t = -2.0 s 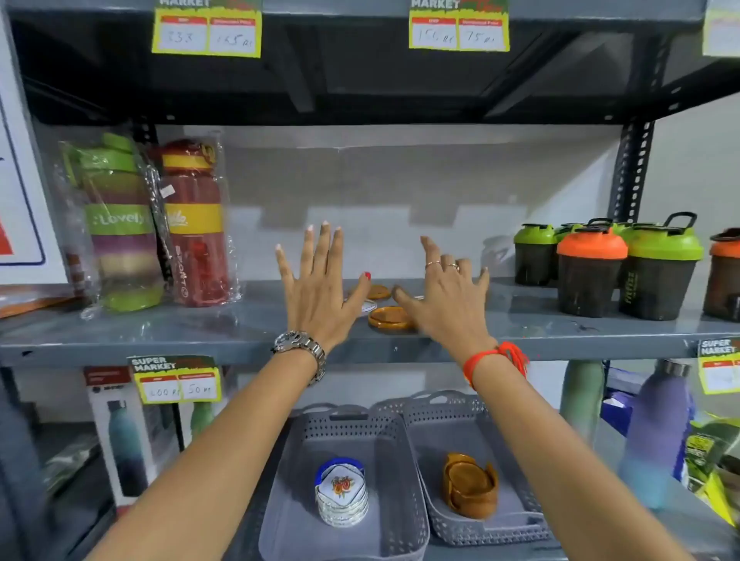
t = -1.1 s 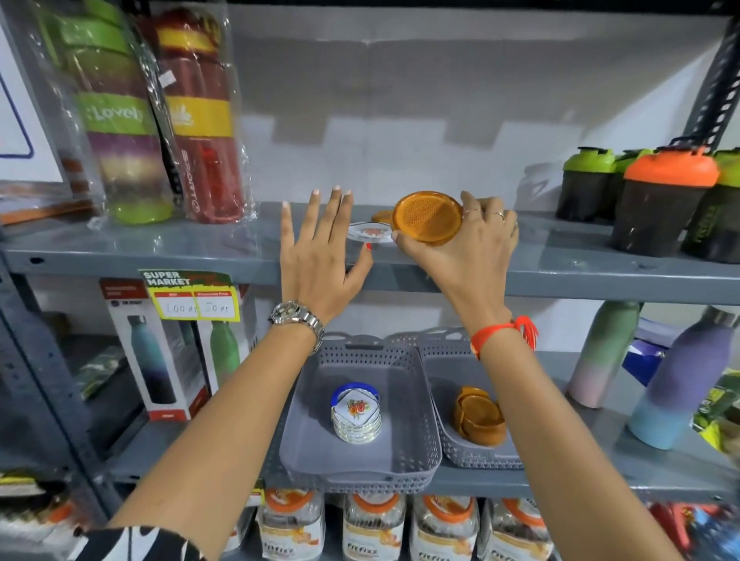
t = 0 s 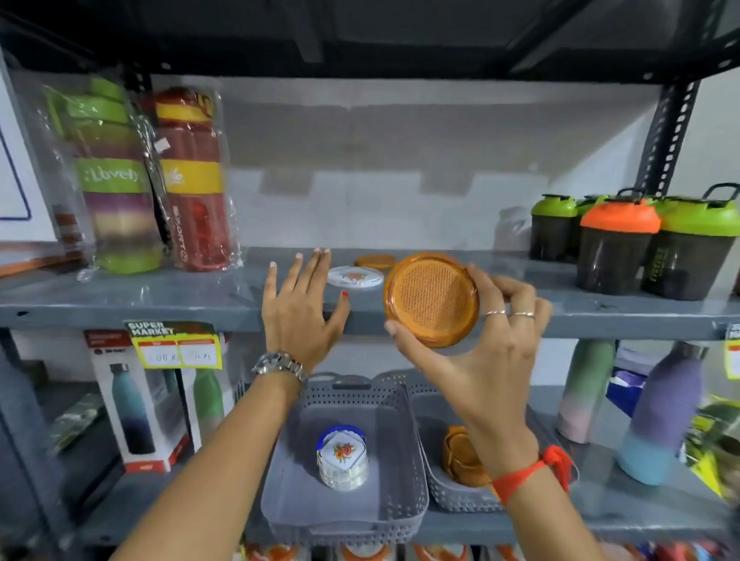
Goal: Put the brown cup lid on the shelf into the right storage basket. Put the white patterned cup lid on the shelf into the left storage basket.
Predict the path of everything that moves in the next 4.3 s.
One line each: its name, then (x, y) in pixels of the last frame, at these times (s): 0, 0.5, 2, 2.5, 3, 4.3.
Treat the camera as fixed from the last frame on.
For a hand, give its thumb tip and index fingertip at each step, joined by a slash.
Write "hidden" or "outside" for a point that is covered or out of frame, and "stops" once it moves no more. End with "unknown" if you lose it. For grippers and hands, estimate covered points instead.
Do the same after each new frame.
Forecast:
brown round cup lid: (431, 300) (466, 427) (466, 446) stops
white floral patterned cup lid: (432, 280) (432, 280) (432, 274) (432, 268) (417, 209) (345, 463)
right hand: (396, 319)/(467, 271) (444, 433)/(495, 423) (418, 282)/(466, 267) (414, 274)/(462, 260) (390, 242)/(466, 191) (327, 472)/(364, 455)

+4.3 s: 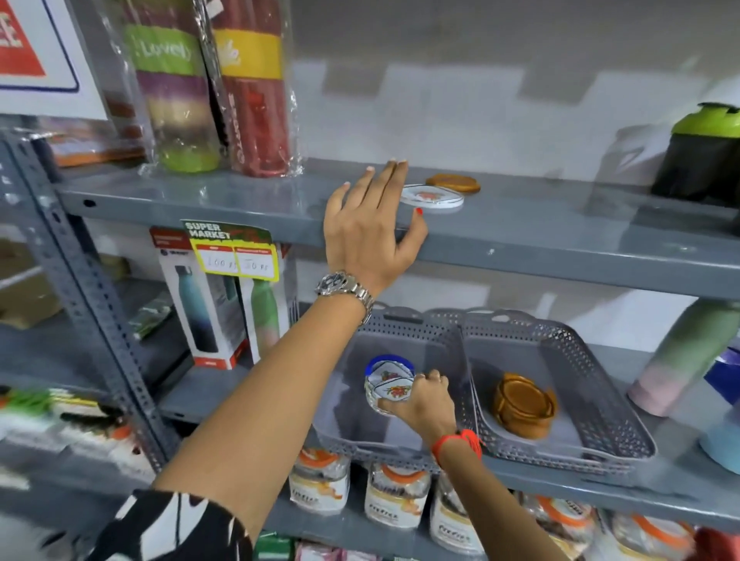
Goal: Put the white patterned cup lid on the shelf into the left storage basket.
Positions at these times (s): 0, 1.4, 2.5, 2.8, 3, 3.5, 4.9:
white floral patterned cup lid: (394, 391) (406, 378) (406, 378) (406, 378) (406, 378) hidden hidden
white floral patterned cup lid: (430, 197) (423, 191) (580, 23) (597, 23) (535, 179) (404, 395) (396, 367)
left hand: (413, 205)/(397, 163) (414, 205)/(398, 160) (416, 208)/(393, 170) (414, 209)/(389, 176) (410, 209)/(392, 178) (415, 205)/(394, 163) (415, 206)/(397, 157)
right hand: (375, 397)/(413, 387) (408, 194)/(435, 190) (501, 78)/outside (515, 88)/outside (484, 240)/(600, 127) (381, 409)/(416, 397) (466, 284)/(473, 281)

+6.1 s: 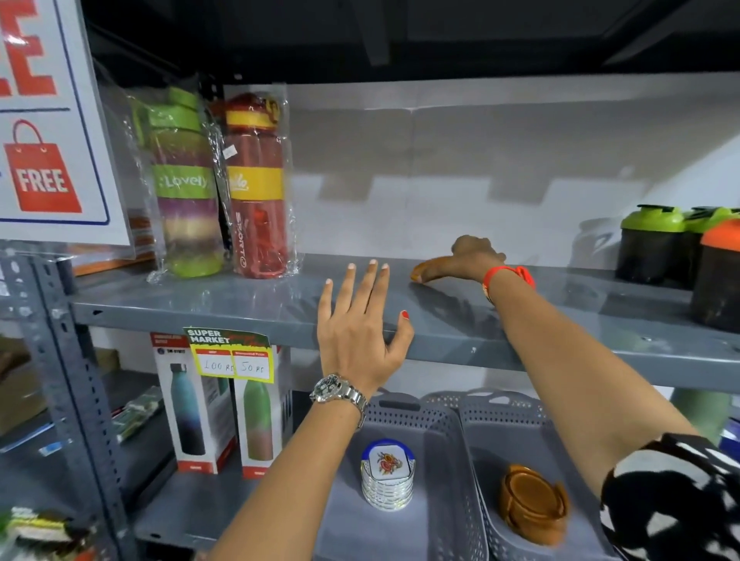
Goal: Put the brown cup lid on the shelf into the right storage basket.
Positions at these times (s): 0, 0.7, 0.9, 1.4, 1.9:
brown round cup lid: (430, 272) (553, 203) (601, 181) (559, 355) (536, 485)
left hand: (400, 307)/(381, 267) (403, 309)/(379, 265) (404, 307)/(378, 260) (424, 317)/(406, 266) (468, 351)/(457, 299)
right hand: (414, 275)/(451, 267) (498, 241)/(617, 164) (532, 235)/(675, 142) (527, 397)/(595, 320) (513, 487)/(561, 492)

